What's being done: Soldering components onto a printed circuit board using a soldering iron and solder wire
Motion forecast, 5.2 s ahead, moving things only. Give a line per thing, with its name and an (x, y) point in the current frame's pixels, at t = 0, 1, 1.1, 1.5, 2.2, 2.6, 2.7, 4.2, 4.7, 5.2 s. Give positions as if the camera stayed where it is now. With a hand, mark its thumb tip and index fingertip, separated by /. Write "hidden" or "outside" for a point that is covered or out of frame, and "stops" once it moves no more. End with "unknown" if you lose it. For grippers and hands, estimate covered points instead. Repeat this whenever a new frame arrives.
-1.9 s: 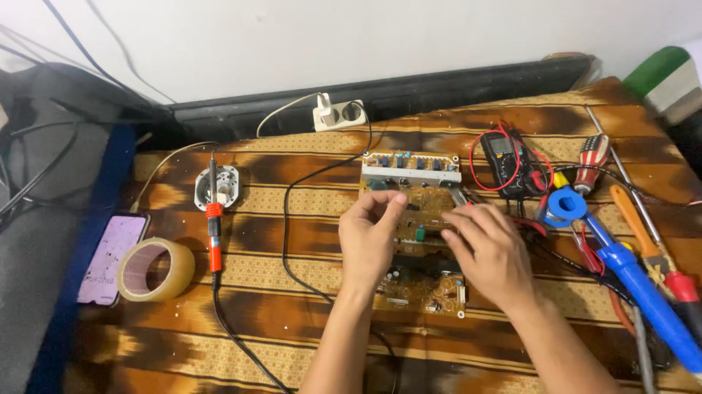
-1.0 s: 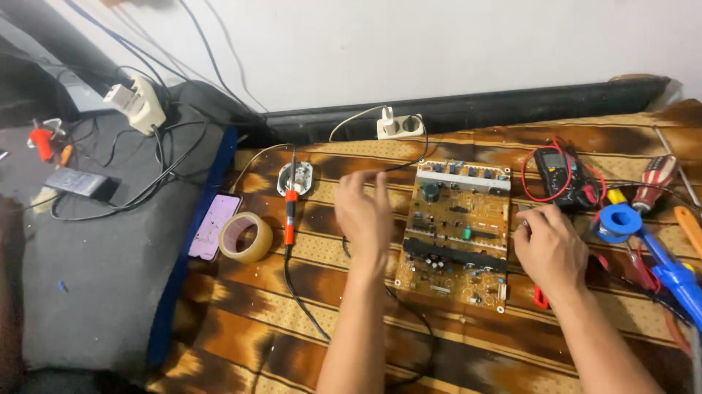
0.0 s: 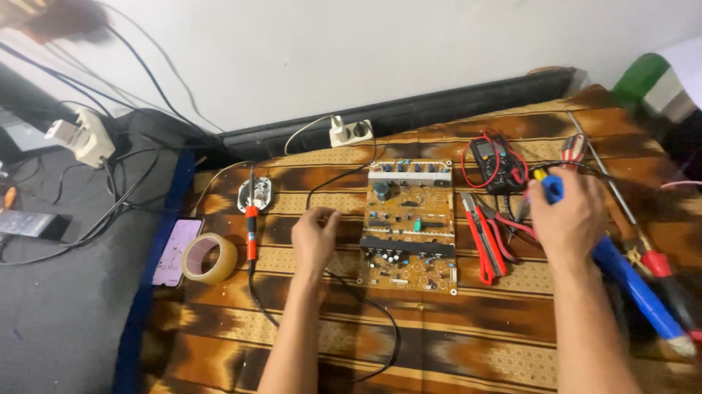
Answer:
printed circuit board: (409, 224) (409, 224) (409, 224) (409, 224) (409, 224) (409, 224) (409, 224) (408, 147) (450, 224) (407, 246)
orange soldering iron: (251, 222) (251, 222) (251, 222) (251, 222) (297, 215) (428, 219) (435, 214) (433, 126) (546, 248) (476, 263)
blue solder wire spool: (553, 189) (421, 224) (424, 224) (274, 217) (308, 231) (417, 248) (418, 245) (327, 202) (362, 214) (357, 220)
left hand: (340, 215)/(335, 216) (432, 235)/(412, 216) (433, 234)/(416, 219) (289, 217)/(278, 219) (332, 238)/(318, 233) (429, 250)/(430, 245) (429, 252)/(429, 243) (317, 198)/(330, 187) (351, 213)/(365, 204) (360, 219)/(359, 225)
right hand: (537, 184)/(555, 170) (433, 230)/(427, 223) (438, 227)/(429, 215) (465, 204)/(459, 195) (434, 232)/(426, 219) (428, 251)/(414, 221) (424, 249)/(420, 222) (434, 128)/(419, 123) (508, 246)/(559, 235) (450, 272)/(477, 253)

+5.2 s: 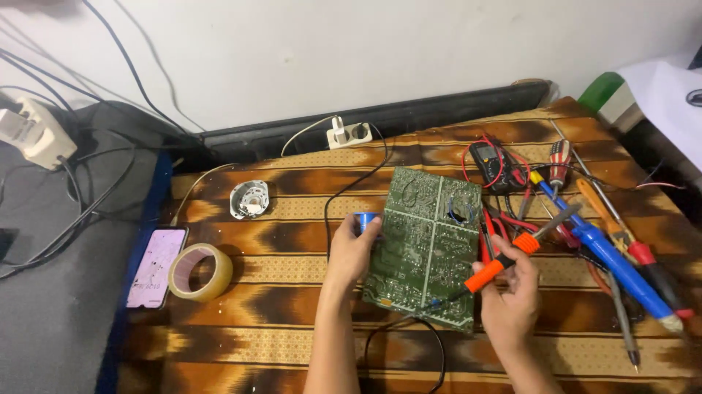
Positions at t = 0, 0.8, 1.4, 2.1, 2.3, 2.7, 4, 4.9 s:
printed circuit board: (426, 246) (435, 214) stops
orange soldering iron: (508, 258) (506, 196) (471, 211) (502, 206) (503, 206) (505, 209) (458, 218) (459, 217)
blue solder wire spool: (366, 222) (378, 211) (420, 226) (373, 209) (373, 205) (390, 214) (419, 239) (413, 235)
left hand: (377, 221)/(374, 227) (396, 216)/(377, 206) (432, 236)/(420, 224) (383, 212)/(376, 211) (385, 210)/(377, 204) (401, 219)/(391, 212) (438, 227)/(422, 232) (437, 224)/(423, 226)
right hand: (474, 270)/(504, 249) (489, 204)/(498, 198) (459, 219)/(459, 212) (513, 195)/(509, 203) (514, 195)/(512, 203) (516, 197)/(516, 204) (447, 224)/(445, 215) (445, 222)/(446, 212)

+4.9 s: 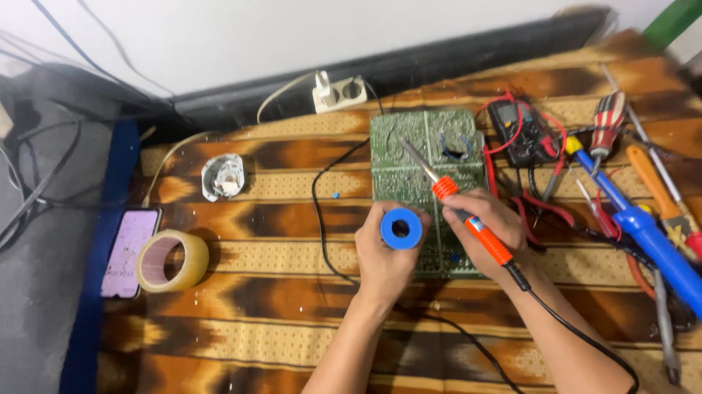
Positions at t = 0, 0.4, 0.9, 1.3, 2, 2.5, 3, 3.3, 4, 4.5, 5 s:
orange soldering iron: (458, 207) (517, 181) (519, 180) (517, 181) (518, 183) stops
blue solder wire spool: (400, 229) (379, 215) (392, 214) (395, 215) (396, 217) (398, 216) (402, 218) (402, 219) (399, 218) (397, 217) (394, 215)
left hand: (431, 215)/(413, 218) (396, 208)/(387, 204) (397, 215)/(393, 201) (401, 216)/(397, 204) (401, 216)/(399, 206) (402, 215)/(400, 206) (403, 214)/(404, 207) (403, 216)/(404, 208) (402, 215)/(400, 207) stops
right hand: (443, 210)/(444, 199) (529, 175)/(510, 170) (535, 157)/(521, 172) (532, 158)/(514, 174) (527, 160)/(512, 177) (524, 169)/(513, 180) stops

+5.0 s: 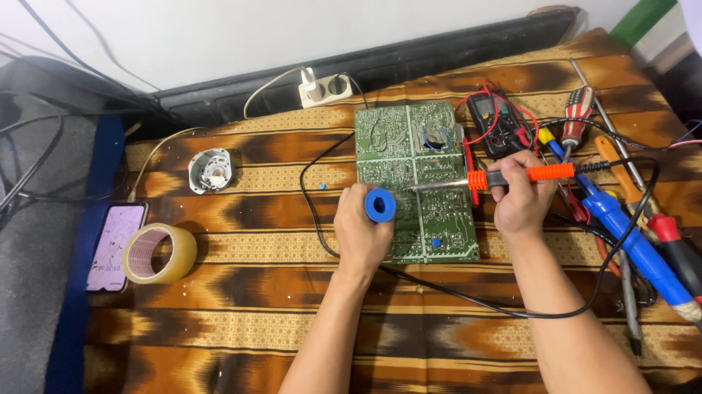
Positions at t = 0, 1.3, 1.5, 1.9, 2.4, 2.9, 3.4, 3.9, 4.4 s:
blue solder wire spool: (378, 205) (383, 205) (382, 205) (388, 208) (391, 209) (390, 209) (391, 208) (384, 204) (361, 197)
left hand: (388, 202)/(381, 196) (385, 206)/(383, 197) (385, 205)/(385, 198) (389, 207)/(393, 199) (391, 208)/(395, 201) (390, 208)/(394, 201) (391, 207)/(395, 201) (392, 207)/(387, 185) (374, 194)/(367, 186)

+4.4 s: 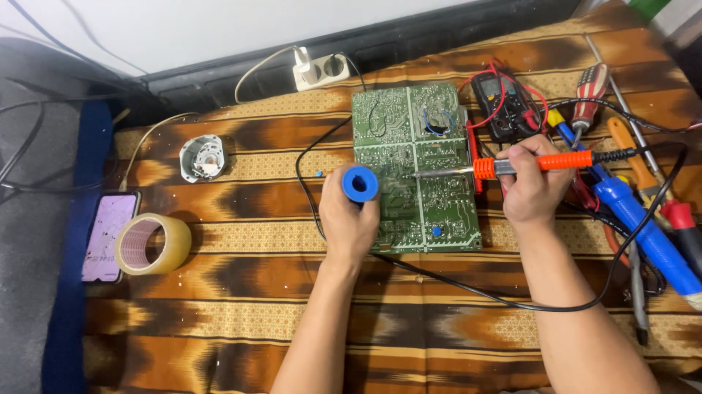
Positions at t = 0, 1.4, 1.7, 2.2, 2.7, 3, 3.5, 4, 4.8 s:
blue solder wire spool: (359, 185) (385, 176) (391, 176) stops
left hand: (372, 182)/(365, 174) (394, 184)/(378, 175) (401, 185)/(382, 174) stops

